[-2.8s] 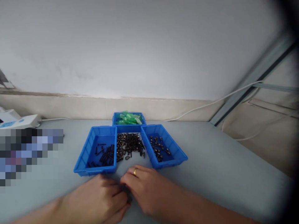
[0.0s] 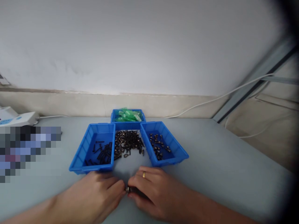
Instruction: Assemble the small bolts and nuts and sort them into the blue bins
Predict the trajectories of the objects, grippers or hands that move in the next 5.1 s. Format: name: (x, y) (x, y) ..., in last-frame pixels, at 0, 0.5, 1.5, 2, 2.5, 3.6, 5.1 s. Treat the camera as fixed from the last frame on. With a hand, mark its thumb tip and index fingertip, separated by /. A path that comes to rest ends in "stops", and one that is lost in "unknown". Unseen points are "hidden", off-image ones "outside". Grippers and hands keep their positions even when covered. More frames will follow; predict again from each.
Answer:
left hand: (119, 191)/(115, 204) (122, 191)/(116, 203) (126, 195)/(118, 204) (125, 195)/(118, 205) (126, 194)/(119, 204) (124, 196)/(118, 205) (125, 194)/(119, 204)
right hand: (130, 196)/(130, 192) (129, 199)/(131, 196) (131, 197)/(133, 198) stops

